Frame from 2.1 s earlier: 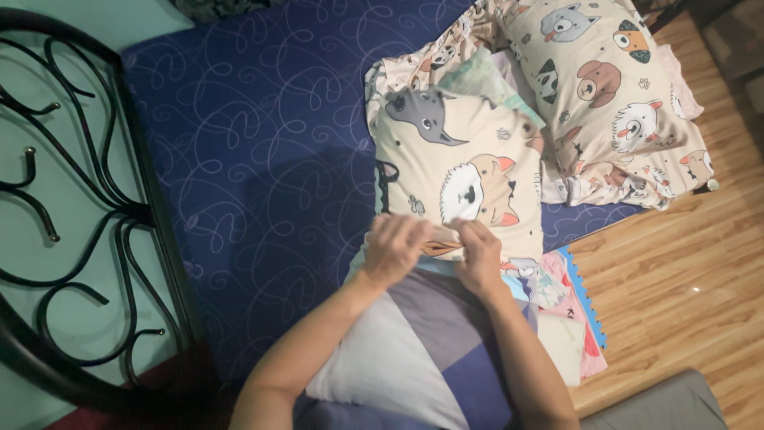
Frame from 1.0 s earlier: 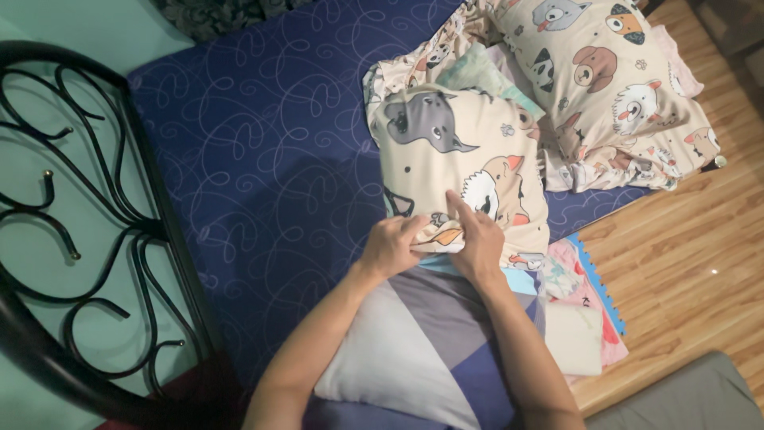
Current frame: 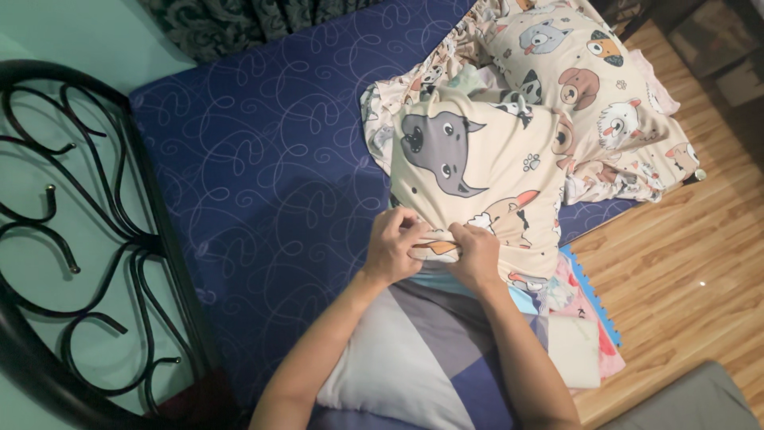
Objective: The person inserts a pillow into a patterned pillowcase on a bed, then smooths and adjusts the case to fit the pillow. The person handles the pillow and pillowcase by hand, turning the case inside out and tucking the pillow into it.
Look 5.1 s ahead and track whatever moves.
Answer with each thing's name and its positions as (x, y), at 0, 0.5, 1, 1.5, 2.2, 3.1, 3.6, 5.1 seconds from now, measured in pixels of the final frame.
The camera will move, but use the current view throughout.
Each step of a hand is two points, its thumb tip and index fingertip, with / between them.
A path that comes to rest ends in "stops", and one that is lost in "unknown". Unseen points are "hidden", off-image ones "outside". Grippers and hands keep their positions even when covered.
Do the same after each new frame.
beige dog-print pillowcase: (477, 182) (472, 180) (462, 176) (504, 162) (456, 175) (462, 170) (456, 187) (470, 180)
gray and navy geometric pillow: (432, 340) (432, 340) (432, 340) (432, 340) (432, 340) (434, 311) (430, 321) (432, 317)
left hand: (421, 244)/(428, 229) (417, 230)/(422, 213) (430, 237)/(436, 231) (402, 213)/(417, 190) (401, 235)/(409, 221) (490, 250)/(490, 221) (471, 240)/(466, 228) (443, 239)/(449, 220)
right hand: (443, 250)/(455, 240) (451, 241)/(449, 228) (526, 225)/(528, 213) (498, 284)/(490, 271) (548, 242)/(559, 222) (510, 225)/(505, 210) (478, 257)/(472, 246) (473, 262)/(486, 249)

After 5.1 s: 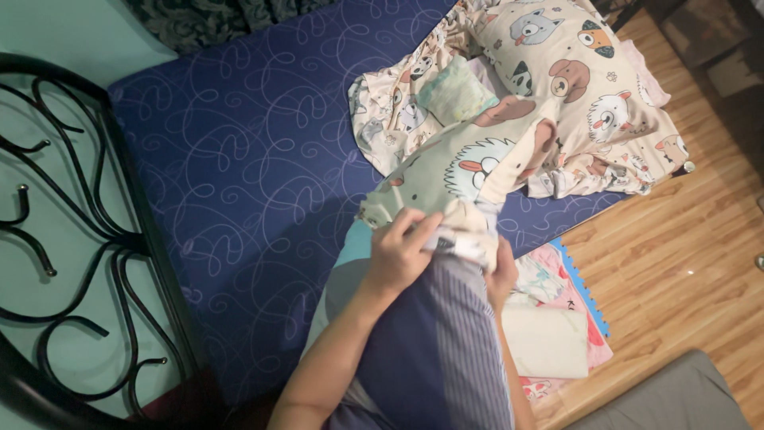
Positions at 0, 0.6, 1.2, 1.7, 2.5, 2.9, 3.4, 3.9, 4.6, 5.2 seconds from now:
beige dog-print pillowcase: (460, 177) (461, 207) (452, 225) (459, 220) (459, 239) (452, 236) (453, 232) (451, 232) (443, 233) (469, 222)
gray and navy geometric pillow: (420, 317) (409, 339) (417, 327) (427, 324) (402, 350) (401, 341) (409, 340) (429, 331) (425, 339) (466, 322)
left hand: (432, 236)/(439, 218) (485, 289)/(490, 286) (340, 229)/(344, 218) (381, 223)/(387, 217) (368, 246)/(365, 232) (377, 252)/(376, 245) (375, 273)/(381, 256) (380, 282)/(385, 254) (372, 297)/(381, 271) (348, 293)/(363, 287)
right hand: (462, 259)/(475, 246) (493, 309)/(506, 311) (518, 329)/(530, 336) (557, 310)/(557, 293) (399, 307)/(385, 292) (410, 290)/(399, 277) (436, 301)/(437, 284) (527, 345)/(513, 337) (513, 336)/(514, 330) (552, 278)/(543, 269)

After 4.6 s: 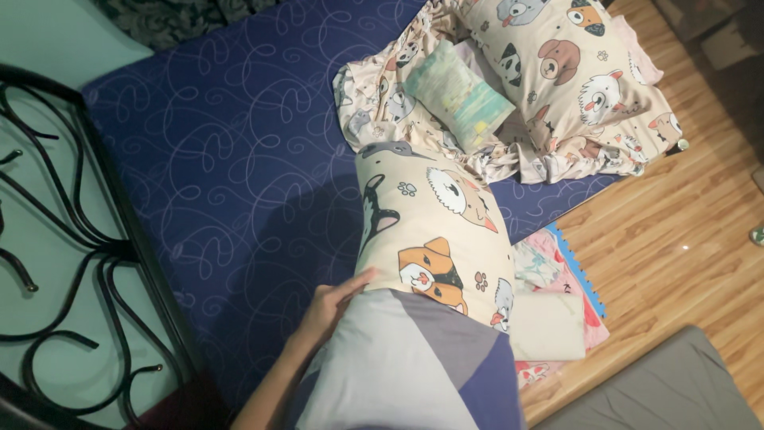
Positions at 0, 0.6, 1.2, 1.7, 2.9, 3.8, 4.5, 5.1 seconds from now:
beige dog-print pillowcase: (432, 227) (458, 214) (431, 192) (448, 172) (362, 204) (370, 212) (380, 213) (418, 180)
gray and navy geometric pillow: (418, 334) (458, 316) (426, 291) (411, 280) (376, 286) (352, 309) (369, 317) (372, 300)
left hand: (361, 296)/(370, 270) (339, 293)/(353, 286) (439, 231)/(437, 217) (386, 204)/(395, 199) (301, 257)/(306, 252) (410, 294)/(400, 269) (386, 268)/(384, 270) (360, 241)/(359, 240)
right hand: (506, 326)/(507, 319) (542, 267)/(533, 259) (465, 247)/(474, 234) (446, 241)/(451, 219) (415, 256)/(418, 250) (397, 260)/(385, 246) (434, 274)/(439, 276) (404, 243)/(403, 240)

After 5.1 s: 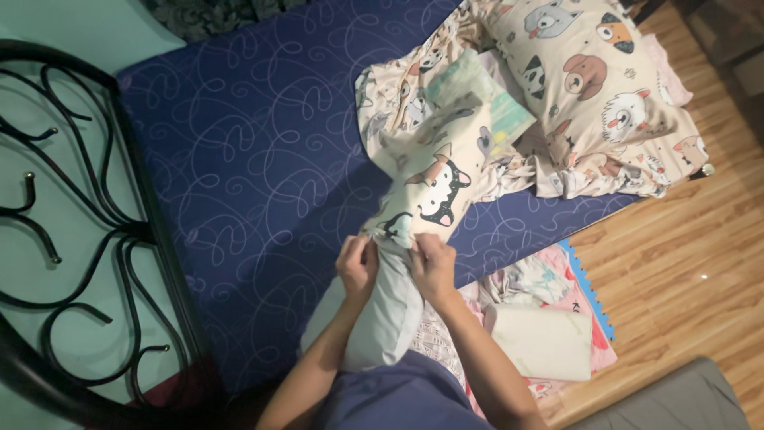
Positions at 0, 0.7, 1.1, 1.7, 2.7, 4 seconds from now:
beige dog-print pillowcase: (432, 182) (424, 163) (412, 176) (394, 164) (383, 197) (428, 176)
gray and navy geometric pillow: (380, 299) (392, 296) (372, 296) (371, 273) (354, 270) (435, 260)
left hand: (371, 239)/(370, 238) (405, 236)/(400, 222) (387, 230)/(390, 206) (385, 210)/(359, 186) (329, 209)/(317, 198) (396, 212)/(398, 200)
right hand: (415, 244)/(414, 240) (409, 221)/(411, 219) (392, 242)/(394, 238) (426, 244)/(423, 232) (376, 275)/(380, 267) (481, 255)/(490, 234)

